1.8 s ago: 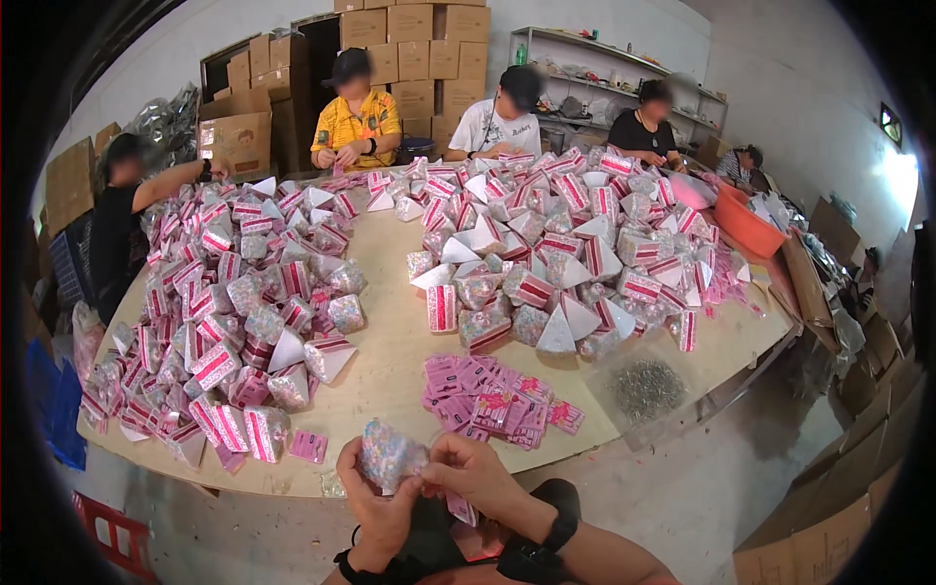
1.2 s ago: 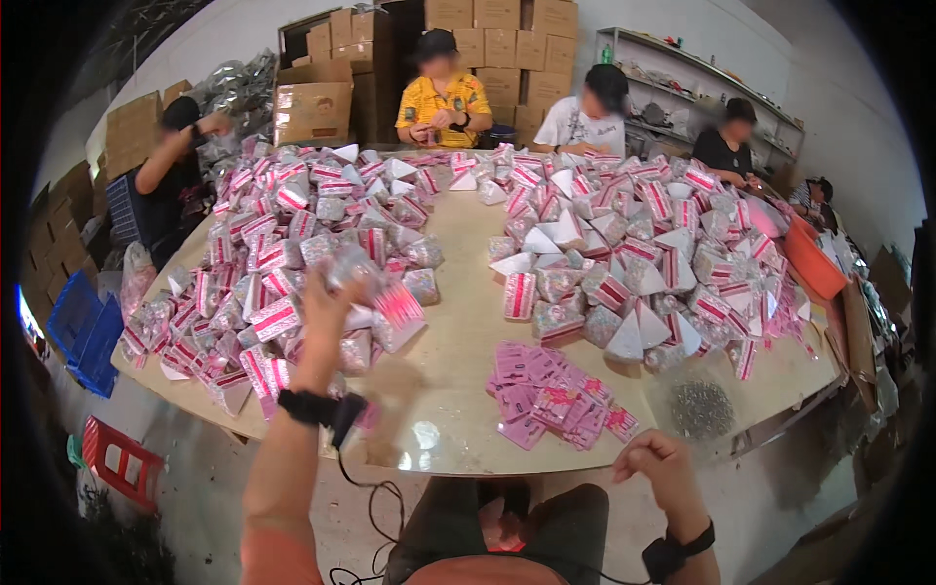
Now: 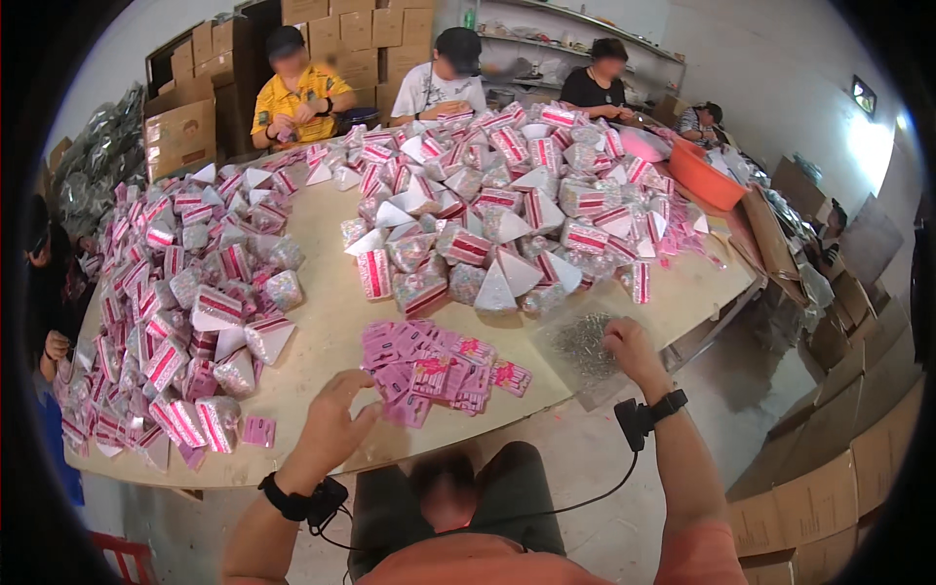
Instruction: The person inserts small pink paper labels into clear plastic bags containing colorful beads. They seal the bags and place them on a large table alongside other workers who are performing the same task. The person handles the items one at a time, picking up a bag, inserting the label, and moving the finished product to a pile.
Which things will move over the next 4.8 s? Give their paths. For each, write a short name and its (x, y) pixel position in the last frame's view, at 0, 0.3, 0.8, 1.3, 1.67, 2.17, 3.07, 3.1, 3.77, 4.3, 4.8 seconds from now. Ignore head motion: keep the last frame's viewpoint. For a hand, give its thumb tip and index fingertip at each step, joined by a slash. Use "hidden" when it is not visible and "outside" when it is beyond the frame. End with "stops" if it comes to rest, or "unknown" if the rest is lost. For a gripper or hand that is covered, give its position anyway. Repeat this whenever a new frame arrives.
small pink paper label: (430, 377) (430, 377) (416, 360) (445, 418) (478, 430) (460, 448) (467, 507) (467, 507) hidden hidden (555, 469)
small metal pin fastener: hidden hidden (609, 336) (493, 393) (464, 405) (450, 412) (441, 468) (441, 469) (432, 450) (476, 431) (475, 428)
left hand: (373, 407)/(369, 382) (421, 395)/(404, 362) (425, 380)/(398, 335) (444, 446)/(419, 393) (447, 462)/(429, 414) (446, 420)/(441, 416) (437, 487)/(434, 465) (436, 485)/(433, 466) (427, 445)/(422, 459) (452, 370)/(440, 368) (513, 304)/(480, 277)
right hand: (609, 338)/(613, 337) (615, 332)/(612, 332) (612, 333)/(607, 333) (502, 390)/(504, 387) (487, 391)/(486, 391) (465, 409)/(459, 408) (449, 472)/(449, 475) (446, 473)/(445, 474) (438, 459)/(443, 452) (483, 438)/(480, 427) (544, 436)/(539, 428)

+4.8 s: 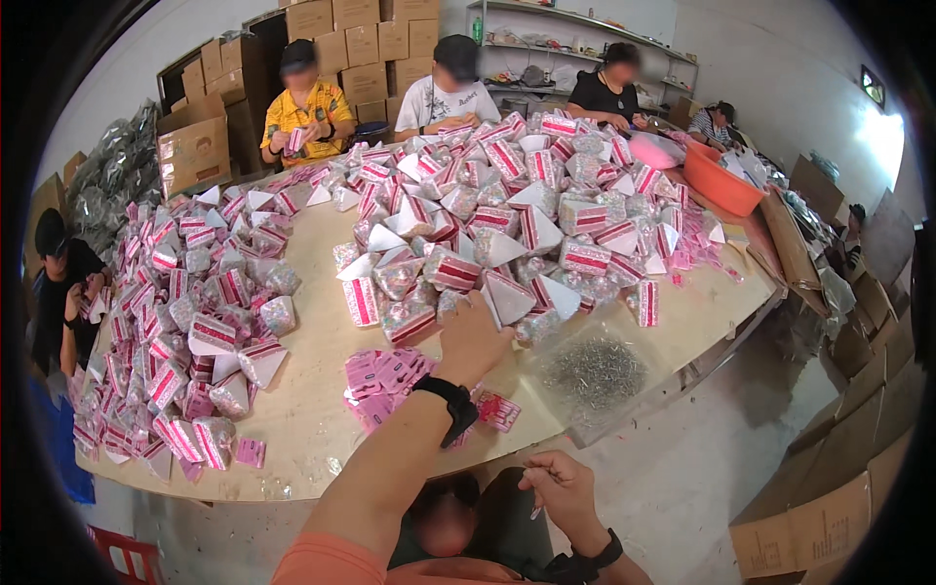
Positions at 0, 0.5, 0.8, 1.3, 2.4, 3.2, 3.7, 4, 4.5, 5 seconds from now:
cake-slice shaped bead bag: (486, 310) (413, 357) (388, 419) (335, 439) (344, 439) (344, 438) (351, 438) (351, 437) (363, 440) (363, 443)
small metal pin fastener: (450, 464) (446, 462) (444, 460) (370, 453) hidden hidden hidden hidden hidden hidden
left hand: (506, 330)/(472, 302) (396, 374)/(407, 349) (365, 421)/(397, 397) (343, 467)/(336, 396) (379, 473)/(333, 400) (381, 473)/(332, 401) (386, 470)/(335, 402) stops
right hand: (529, 472)/(526, 463) (509, 463)/(505, 457) (454, 469)/(449, 457) (384, 474)/(378, 452) (398, 469)/(395, 458) (400, 459)/(397, 459) (402, 456)/(400, 453) stops

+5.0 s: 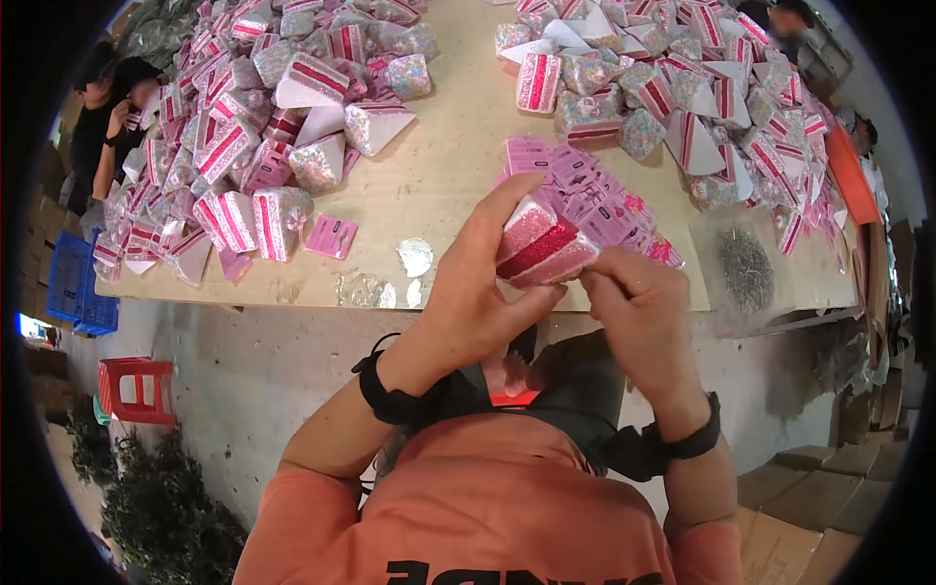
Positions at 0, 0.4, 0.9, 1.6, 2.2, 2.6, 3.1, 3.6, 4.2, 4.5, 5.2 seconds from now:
cake-slice shaped bead bag: (544, 244) (551, 244) (570, 237) (548, 254) (546, 262) (555, 261) (544, 259) (498, 236) (495, 210) (496, 182) (496, 182)
small metal pin fastener: hidden hidden hidden hidden hidden hidden (547, 297) (558, 320) hidden hidden hidden
left hand: (552, 289)/(533, 179) (552, 290)/(533, 184) (535, 301)/(505, 198) (530, 304)/(508, 208) (531, 315)/(507, 218) (530, 315)/(504, 221) (525, 307)/(497, 224) (495, 275)/(472, 214) (448, 238)/(421, 202) (521, 345)/(519, 299) (525, 347)/(518, 352)
right hand: (593, 272)/(586, 274) (596, 279)/(585, 281) (575, 290)/(568, 294) (568, 292)/(567, 299) (561, 300)/(564, 310) (555, 303)/(563, 305) (570, 308)/(559, 289) (576, 308)/(576, 305) (573, 317)/(571, 317) (554, 348)/(553, 345) (537, 357)/(537, 350)

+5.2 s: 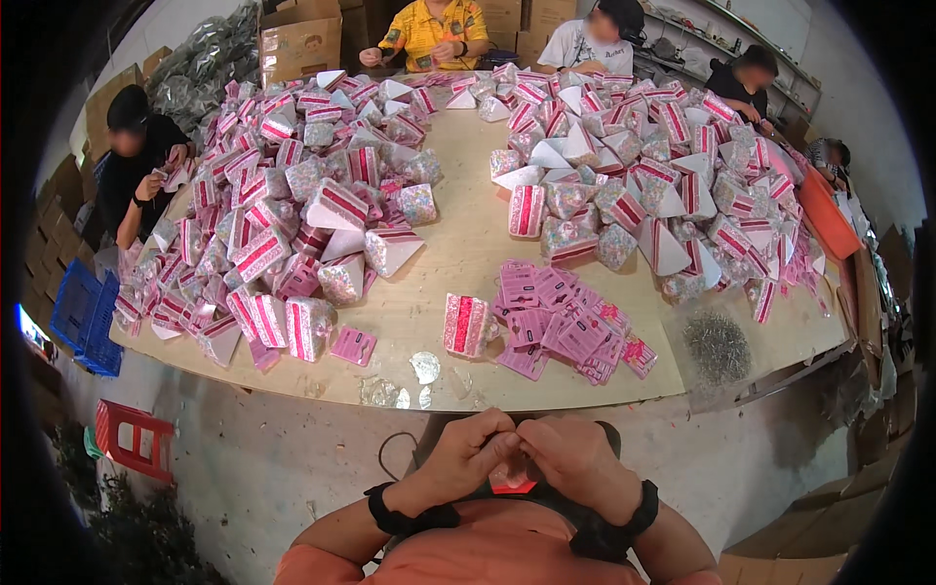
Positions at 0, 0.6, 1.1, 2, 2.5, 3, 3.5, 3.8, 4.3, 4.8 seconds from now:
cake-slice shaped bead bag: (469, 325) (469, 325) (439, 324) (341, 358) (366, 351) (383, 355) (399, 356) (413, 359) (415, 305) (340, 201)
left hand: (516, 438)/(511, 442) (477, 353)/(422, 303) (451, 344)/(429, 306) (424, 376)/(381, 318) (436, 381)/(383, 327) (447, 391)/(379, 335) (451, 394)/(385, 341) (457, 389)/(400, 338) (433, 323)/(390, 280) (347, 245)/(330, 215)
right hand: (526, 445)/(526, 440) (542, 434)/(541, 418) (523, 407)/(521, 385) (457, 400)/(452, 374) (469, 398)/(468, 376) (475, 387)/(472, 378) (485, 384)/(477, 376) (482, 381)/(480, 373) (488, 357)/(489, 342) (704, 336)/(700, 332)

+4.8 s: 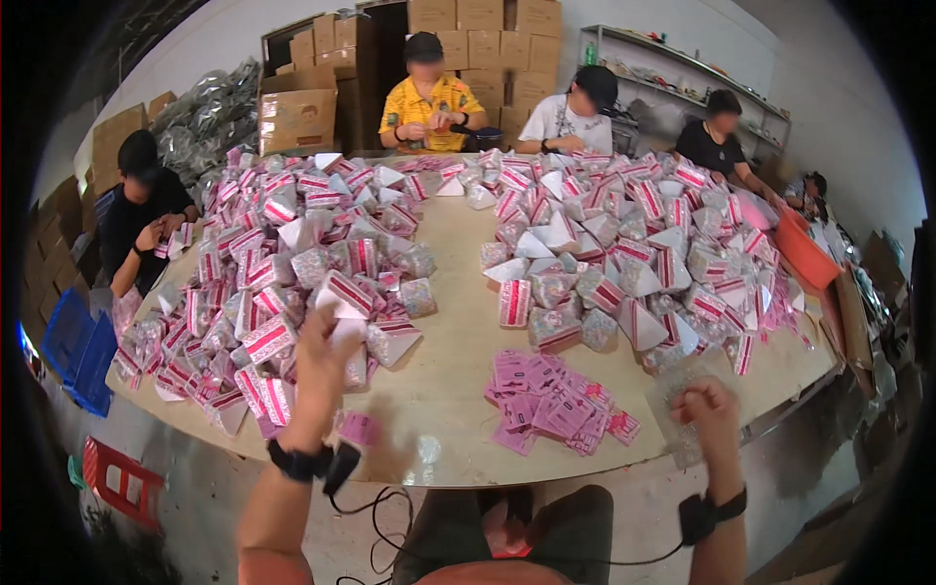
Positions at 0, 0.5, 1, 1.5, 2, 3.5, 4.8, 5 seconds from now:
small pink paper label: hidden hidden hidden hidden (560, 402) (533, 454) (566, 515) (561, 522)
small metal pin fastener: hidden hidden hidden hidden (712, 390) (562, 437) (557, 470) (545, 484)
left hand: (353, 337)/(335, 307) (474, 456)/(466, 423) (466, 455)/(464, 424) (520, 432)/(514, 402) (567, 420)/(561, 374) (531, 477)/(517, 420) (551, 490)/(571, 448) (550, 510)/(573, 464)
right hand: (684, 400)/(680, 397) (692, 410)/(694, 407) (707, 395)/(710, 394) (714, 396)/(714, 389) (715, 391)/(712, 391) (583, 430)/(585, 427) (555, 476)/(545, 481) (547, 478)/(539, 484)

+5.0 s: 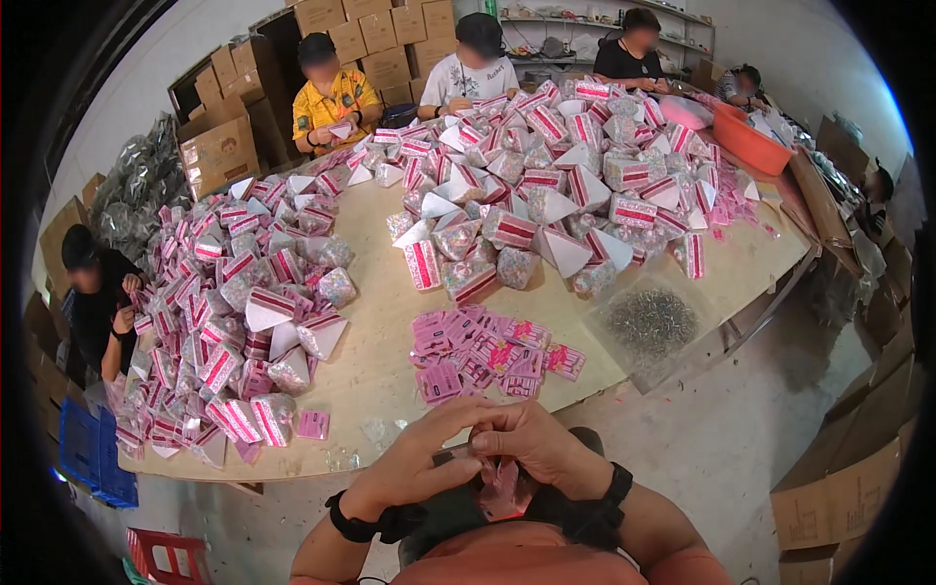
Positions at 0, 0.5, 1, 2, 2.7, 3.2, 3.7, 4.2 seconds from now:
small pink paper label: (499, 477) (498, 484) (537, 457) hidden hidden hidden hidden hidden
small metal pin fastener: (471, 440) (459, 446) (448, 437) (631, 428) (590, 418) (556, 409) (521, 426) (518, 414)
left hand: (480, 466)/(493, 414) (453, 454)/(449, 450) (436, 435)/(427, 445) (494, 437)/(479, 371) (488, 357)/(454, 309) (507, 400)/(501, 361) (525, 434)/(515, 426) (512, 409)/(499, 418)
right hand: (474, 433)/(470, 441) (464, 445)/(462, 444) (446, 450)/(450, 430) (635, 428)/(634, 421) (594, 431)/(593, 423) (561, 416)/(561, 403) (529, 436)/(527, 427) (524, 428)/(525, 415)

